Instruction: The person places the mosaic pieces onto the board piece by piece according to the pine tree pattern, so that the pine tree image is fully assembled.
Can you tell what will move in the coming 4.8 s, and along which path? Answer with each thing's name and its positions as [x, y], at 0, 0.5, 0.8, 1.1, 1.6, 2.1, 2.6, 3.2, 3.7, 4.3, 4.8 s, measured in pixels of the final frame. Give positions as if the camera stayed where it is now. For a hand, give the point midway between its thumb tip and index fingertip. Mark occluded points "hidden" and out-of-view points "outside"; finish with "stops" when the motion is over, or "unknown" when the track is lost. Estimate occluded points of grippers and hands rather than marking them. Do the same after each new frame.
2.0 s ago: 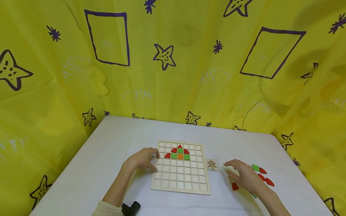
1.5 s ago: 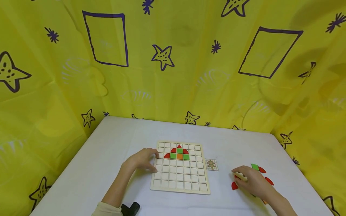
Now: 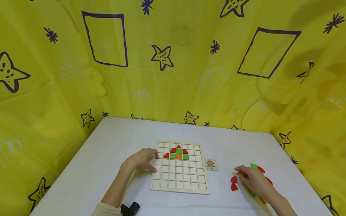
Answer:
red quarter-circle tile: [234, 180] [233, 179] [231, 176] [226, 173] [214, 165] [205, 161] [196, 159] [192, 157] stops
right hand: [239, 176] [235, 183] [231, 181] [226, 176] [215, 167] [206, 163] [197, 162] [193, 160] [196, 163] [209, 168] [219, 170]

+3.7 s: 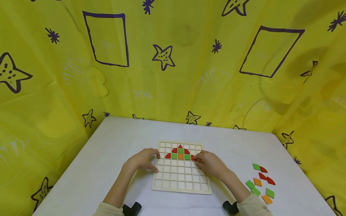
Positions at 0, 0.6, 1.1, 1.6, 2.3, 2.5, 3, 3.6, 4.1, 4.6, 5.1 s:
green square tile: [250, 184] [250, 184] [250, 184] [250, 184] [250, 184] [250, 184] [250, 184] [249, 182] [244, 178] [234, 172] [223, 166]
right hand: [198, 163] [211, 168] [220, 170] [232, 171] [247, 174] [249, 178] [250, 186] [249, 184] [244, 179] [234, 173] [224, 167]

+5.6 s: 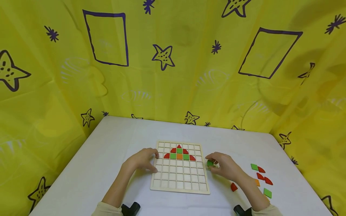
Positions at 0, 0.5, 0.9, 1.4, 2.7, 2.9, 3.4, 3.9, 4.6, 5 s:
green square tile: [210, 164] [197, 164] [187, 164] [180, 163] stops
right hand: [211, 165] [197, 166] [187, 165] [181, 164] [195, 172] [199, 173] [212, 175] [225, 180] [233, 189] [233, 189]

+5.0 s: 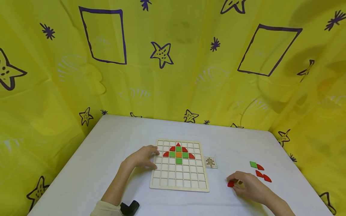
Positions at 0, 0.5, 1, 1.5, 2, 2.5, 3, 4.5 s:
red quarter-circle tile: [231, 184] [225, 181] [215, 173] [204, 168] [194, 165] [183, 163] [173, 162] [172, 161]
right hand: [232, 187] [227, 185] [217, 176] [207, 171] [197, 168] [185, 166] [176, 164] [181, 166]

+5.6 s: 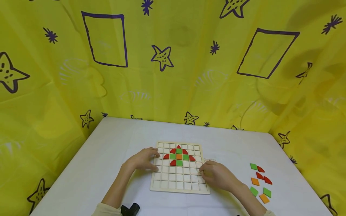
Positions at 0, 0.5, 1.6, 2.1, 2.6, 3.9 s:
red quarter-circle tile: [259, 176] [259, 176] [259, 176] [259, 176] [260, 175] [246, 169]
right hand: [204, 175] [214, 175] [241, 174] [254, 177] [259, 177] [245, 172]

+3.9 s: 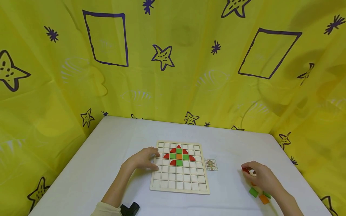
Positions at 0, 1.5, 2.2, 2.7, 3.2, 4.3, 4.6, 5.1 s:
red quarter-circle tile: [247, 169] [214, 165] [198, 163] [191, 163] [186, 163] stops
right hand: [245, 173] [214, 167] [198, 166] [190, 166] [185, 166] [204, 171] [214, 172] [230, 175]

